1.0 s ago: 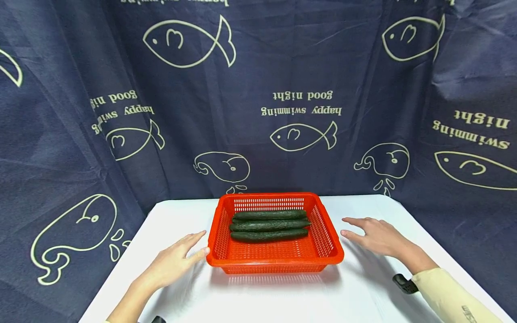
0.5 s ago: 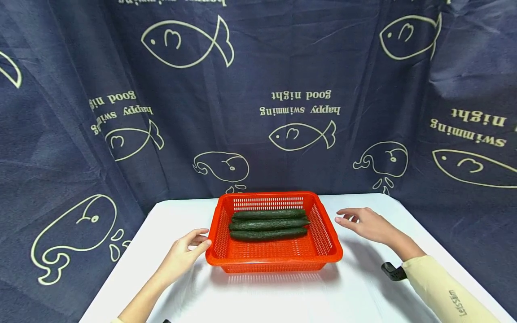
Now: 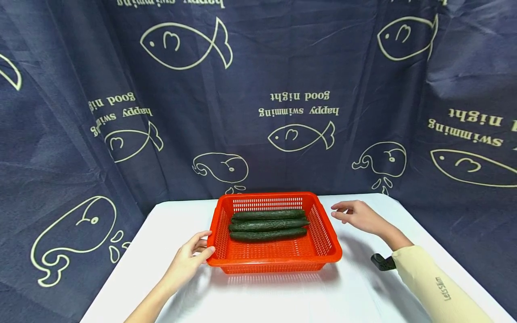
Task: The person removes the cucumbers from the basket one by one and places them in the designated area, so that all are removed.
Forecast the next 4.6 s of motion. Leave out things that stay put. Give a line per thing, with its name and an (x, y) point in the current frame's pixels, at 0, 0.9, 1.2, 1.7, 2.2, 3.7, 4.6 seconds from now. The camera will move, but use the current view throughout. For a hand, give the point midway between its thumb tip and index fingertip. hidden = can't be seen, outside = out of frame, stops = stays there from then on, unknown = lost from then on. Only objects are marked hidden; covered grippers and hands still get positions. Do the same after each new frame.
right hand: (333, 212) (316, 195) (307, 191) (291, 194) (280, 204) (283, 217) (283, 219)

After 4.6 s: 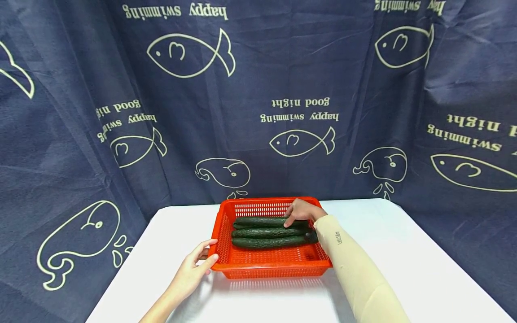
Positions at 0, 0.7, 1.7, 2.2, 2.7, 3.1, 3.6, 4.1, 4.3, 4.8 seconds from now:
dark green cucumber: (271, 223) (272, 221) (273, 212) (278, 199) (300, 192) (317, 191) (338, 195) (359, 207) (366, 213) (378, 219)
right hand: (285, 224) (286, 223) (288, 214) (300, 201) (316, 197) (331, 198) (349, 203) (367, 216) (373, 221) (388, 229)

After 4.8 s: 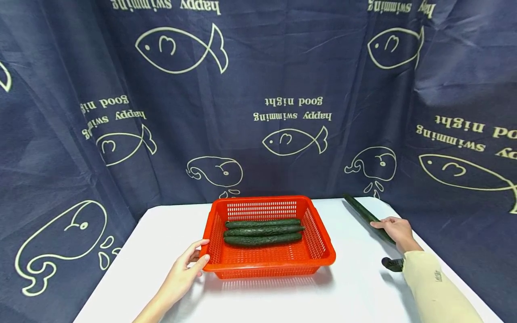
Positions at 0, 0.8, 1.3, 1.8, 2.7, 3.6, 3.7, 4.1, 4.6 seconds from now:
dark green cucumber: (368, 217) (372, 223) (373, 224) stops
right hand: (378, 227) (383, 234) (384, 233) (388, 231) (358, 203) (305, 196) (300, 196) (283, 202) (276, 216)

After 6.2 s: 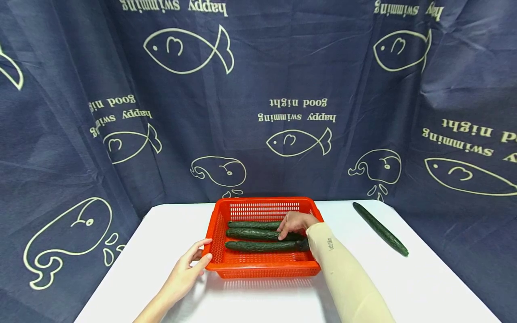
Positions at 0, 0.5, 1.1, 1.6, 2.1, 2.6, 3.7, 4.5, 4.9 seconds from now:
dark green cucumber: (266, 234) (266, 235) (266, 234) (266, 234) (266, 233) (268, 227) (293, 203) (321, 197) (336, 204)
right hand: (279, 238) (279, 239) (279, 238) (278, 239) (279, 236) (280, 230) (304, 208) (328, 204) (341, 210)

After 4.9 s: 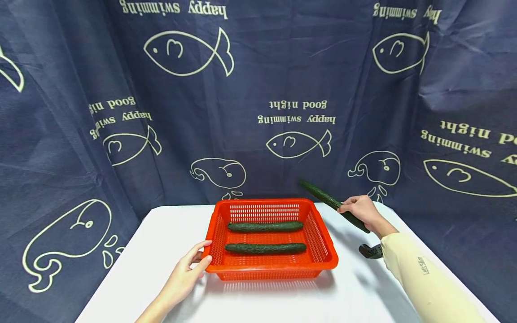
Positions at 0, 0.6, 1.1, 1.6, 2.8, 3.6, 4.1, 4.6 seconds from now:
dark green cucumber: (336, 205) (351, 217) (360, 225) (368, 230) (372, 230) stops
right hand: (340, 211) (355, 225) (367, 234) (377, 240) (383, 237) (365, 218) (341, 210) (322, 204)

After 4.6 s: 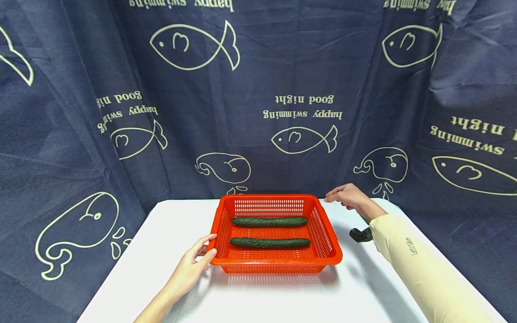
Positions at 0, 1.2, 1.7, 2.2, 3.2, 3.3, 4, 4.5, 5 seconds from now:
right hand: (327, 200) (288, 207) (284, 216) (285, 222) (283, 229) (283, 229) (283, 232) (284, 231) (285, 226)

